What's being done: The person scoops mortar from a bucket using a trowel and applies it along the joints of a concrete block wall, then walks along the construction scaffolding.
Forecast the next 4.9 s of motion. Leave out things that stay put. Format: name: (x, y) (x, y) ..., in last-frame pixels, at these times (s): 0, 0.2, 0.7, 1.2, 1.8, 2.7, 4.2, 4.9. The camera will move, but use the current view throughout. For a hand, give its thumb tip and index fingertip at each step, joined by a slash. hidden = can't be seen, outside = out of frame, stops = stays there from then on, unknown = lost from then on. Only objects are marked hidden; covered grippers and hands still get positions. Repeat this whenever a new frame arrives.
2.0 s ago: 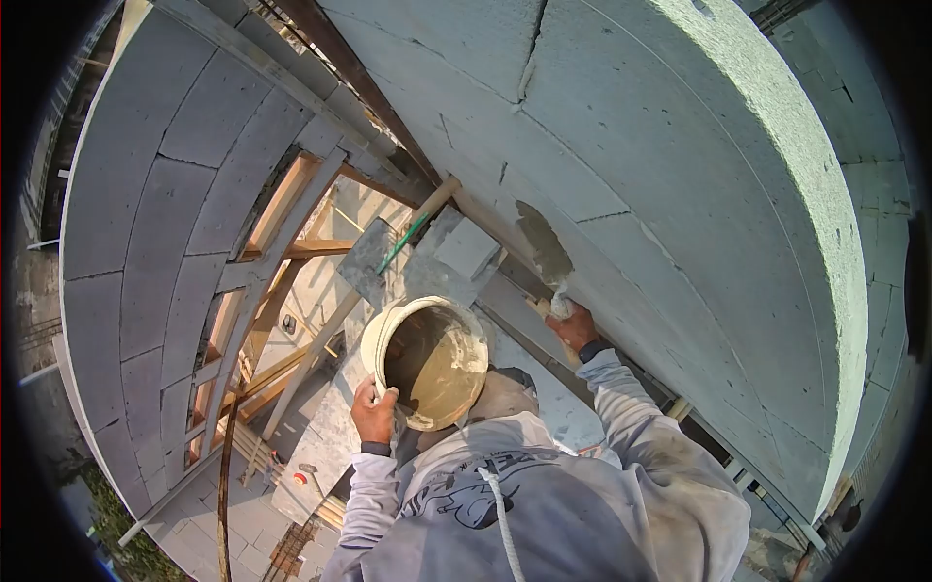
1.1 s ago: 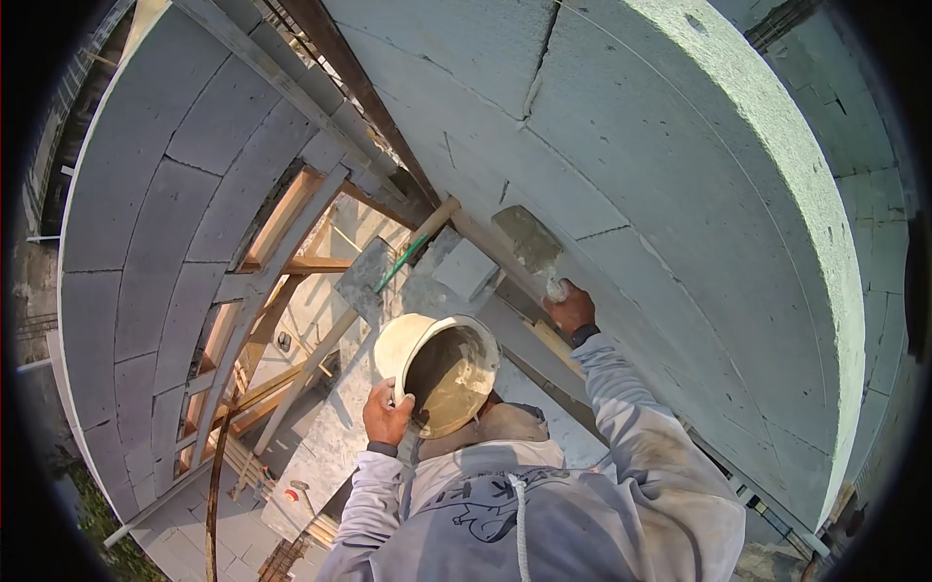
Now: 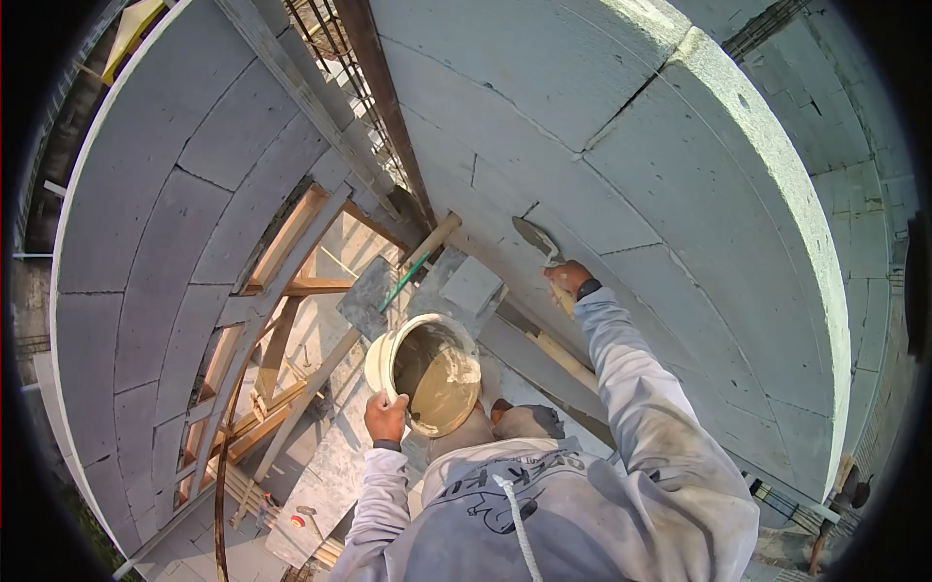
white plastic mortar bucket: (427, 374) (423, 368) (424, 379) (453, 375) (598, 412) (646, 436) (665, 481) (653, 466)
metal mortar trowel: (543, 244) (546, 247) (539, 253) (561, 273) (678, 401) (679, 470) (626, 469) (650, 445)
left hand: (404, 397)/(391, 407) (397, 390)/(386, 399) (395, 406)/(384, 412) (424, 400)/(408, 407) (570, 420)/(558, 428) (628, 427)/(625, 429) (658, 470)/(657, 471) (641, 453)/(641, 452)
right hand: (541, 268)/(548, 282) (550, 289)/(559, 296) (539, 294)/(549, 285) (562, 322)/(574, 307) (672, 430)/(673, 427) (662, 510)/(666, 500) (620, 494)/(624, 490) (626, 479)/(631, 470)

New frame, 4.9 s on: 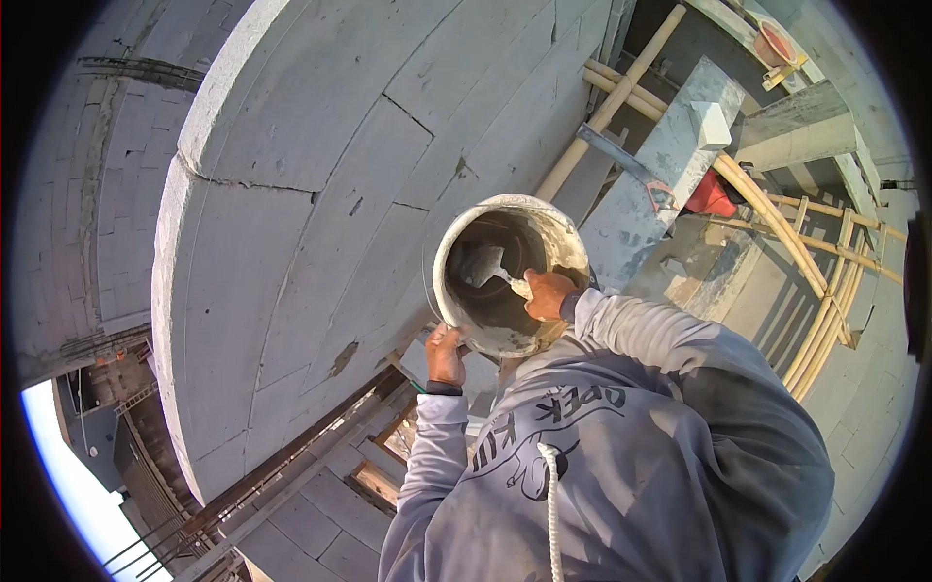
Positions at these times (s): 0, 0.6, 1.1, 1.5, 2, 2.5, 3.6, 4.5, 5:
white plastic mortar bucket: (510, 274) (518, 267) (489, 288) (412, 357) (329, 465) (378, 433) (532, 413) (525, 392) (529, 378)
metal mortar trowel: (489, 269) (503, 245) (485, 280) (486, 287) (477, 303) (499, 281) (472, 159) (474, 162) (456, 176)
left hand: (459, 330)/(465, 319) (464, 322)/(469, 313) (443, 327)/(446, 326) (394, 389)/(405, 390) (313, 490)/(322, 488) (379, 467)/(385, 462) (542, 466)/(550, 464) (535, 447)/(552, 447) (542, 423)/(556, 425)
right hand: (536, 303)/(535, 281) (558, 282)/(557, 258) (551, 309)/(547, 282) (547, 318)/(545, 298) (542, 327)/(536, 309) (556, 308)/(560, 285) (507, 169)/(517, 164) (511, 147)/(512, 136) (496, 165)/(492, 149)

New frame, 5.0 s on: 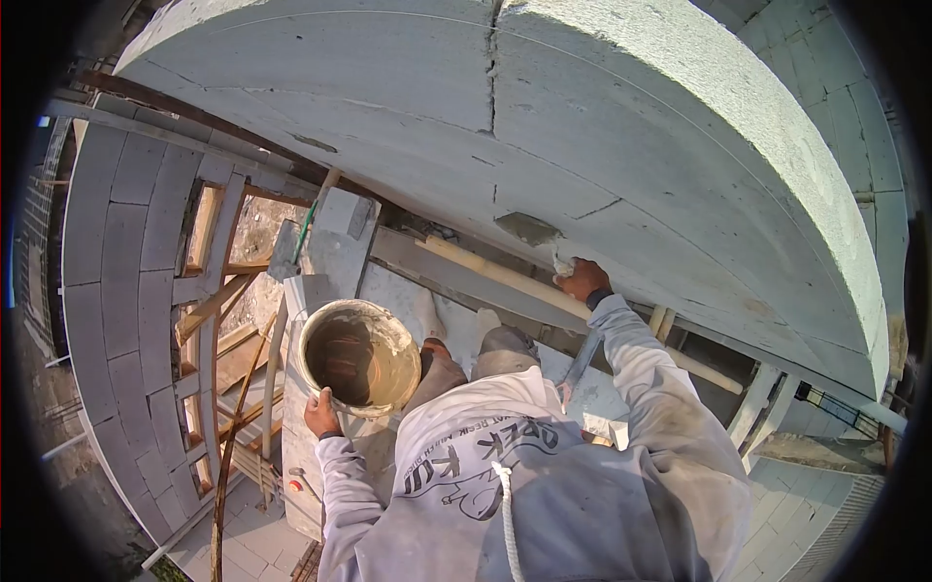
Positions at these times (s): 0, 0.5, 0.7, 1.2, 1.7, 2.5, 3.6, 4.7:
white plastic mortar bucket: (360, 358) (359, 357) (357, 358) (352, 360) (345, 345) (418, 333) (483, 326) (470, 321)
metal mortar trowel: (539, 236) (535, 225) (539, 228) (534, 244) (466, 253) (407, 288) (484, 301) (432, 338)
left hand: (325, 388)/(328, 400) (323, 388)/(324, 407) (323, 392)/(324, 411) (324, 391)/(328, 405) (303, 375)/(306, 380) (368, 341)/(373, 313) (433, 321)/(436, 294) (404, 367)/(405, 331)
right hand: (556, 280)/(572, 268) (544, 264)/(556, 264) (553, 267)/(564, 264) (552, 285)/(568, 270) (509, 306)/(521, 277) (427, 287)/(435, 285) (512, 319)/(517, 316) (484, 373)/(491, 360)

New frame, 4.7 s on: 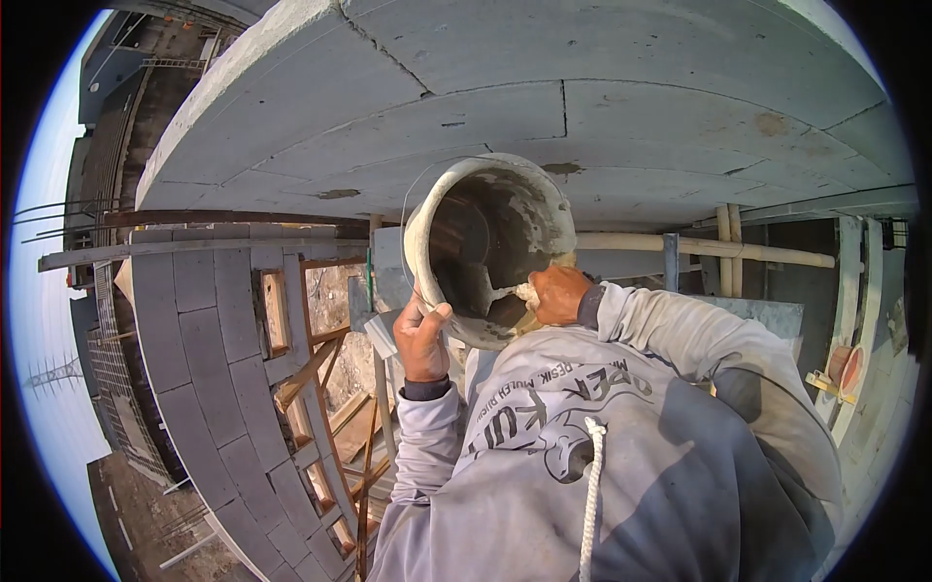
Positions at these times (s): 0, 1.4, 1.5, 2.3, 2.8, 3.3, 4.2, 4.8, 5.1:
white plastic mortar bucket: (489, 247) (452, 270) (437, 278) (453, 282) (457, 281) (474, 275) (478, 269) (463, 266) (452, 276)
metal mortar trowel: (479, 291) (500, 243) (529, 241) (712, 212) (715, 178) (682, 198) (648, 210) (476, 242) (508, 291)
left hand: (443, 309)/(438, 282) (398, 309)/(398, 308) (386, 321)/(391, 318) (395, 307)/(395, 308) (404, 307)/(404, 313) (423, 284)/(419, 287) (417, 280)/(411, 287) (412, 260)/(410, 244) (419, 262)/(422, 265)
right hand: (540, 306)/(543, 293) (557, 286)/(572, 267) (582, 286)/(595, 264) (680, 236)/(685, 241) (679, 190)/(695, 200) (662, 232)/(681, 232) (645, 261)/(651, 254) (525, 241)/(529, 228) (528, 284)/(536, 277)

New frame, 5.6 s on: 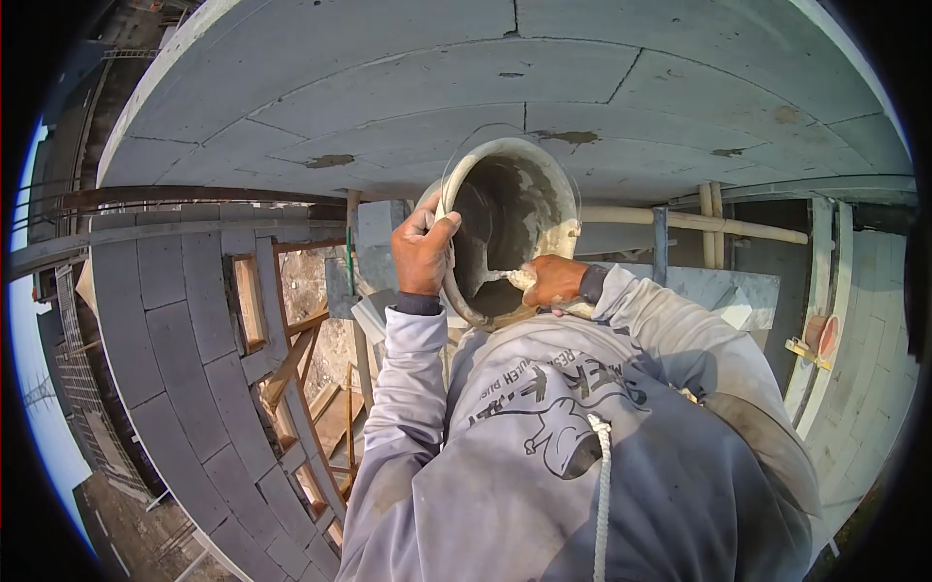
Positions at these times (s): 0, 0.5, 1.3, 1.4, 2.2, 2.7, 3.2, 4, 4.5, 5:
white plastic mortar bucket: (502, 228) (535, 227) (519, 230) (510, 231) (486, 236) (455, 234) (449, 251) (510, 229) (531, 226) (523, 247)
metal mortar trowel: (479, 271) (519, 221) (473, 257) (465, 253) (445, 253) (448, 279) (679, 209) (719, 152) (723, 179) (737, 160)
left hand: (452, 218)/(440, 241) (499, 209)/(493, 223) (460, 254)/(462, 230) (442, 261)/(440, 230) (392, 267)/(401, 222) (374, 236)/(381, 215) (402, 245)/(400, 237) (453, 245)/(448, 264) (484, 240)/(477, 248) (480, 256)/(466, 271)
right hand: (533, 303)/(540, 287) (549, 232)/(556, 226) (515, 291)/(527, 294) (513, 290)/(523, 291) (512, 273)/(510, 252) (536, 299)/(512, 263) (679, 278)/(677, 271) (685, 159)/(695, 169) (704, 189)/(702, 193) (712, 171)/(712, 174)

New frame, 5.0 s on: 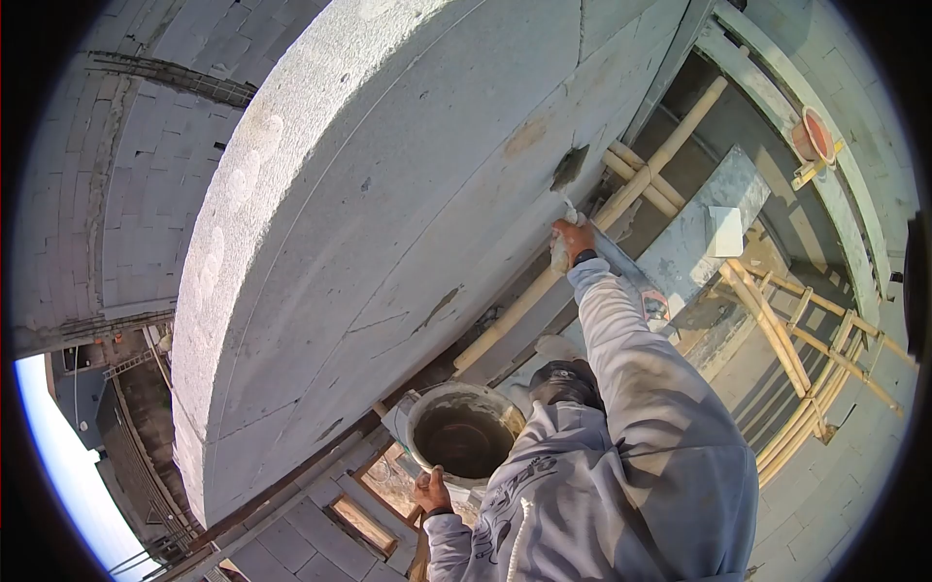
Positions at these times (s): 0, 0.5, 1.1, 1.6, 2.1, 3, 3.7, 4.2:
white plastic mortar bucket: (463, 434) (461, 423) (471, 429) (484, 421) (483, 422) (473, 456) (468, 504) (441, 517)
metal mortar trowel: (568, 178) (582, 209) (561, 193) (565, 208) (567, 199) (483, 309) (451, 332) (396, 431)
left hand: (435, 469)/(436, 480) (434, 463)/(429, 471) (444, 463)/(440, 472) (457, 455)/(451, 464) (461, 462)/(456, 470) (457, 498)/(459, 503) (461, 536)/(473, 542) (441, 535)/(454, 537)
right hand: (555, 223)/(560, 222) (576, 254)/(584, 251) (563, 239)/(568, 234) (584, 258)/(590, 246) (582, 245)/(585, 241) (507, 343)/(514, 343) (474, 366)/(480, 366) (435, 451)/(438, 443)

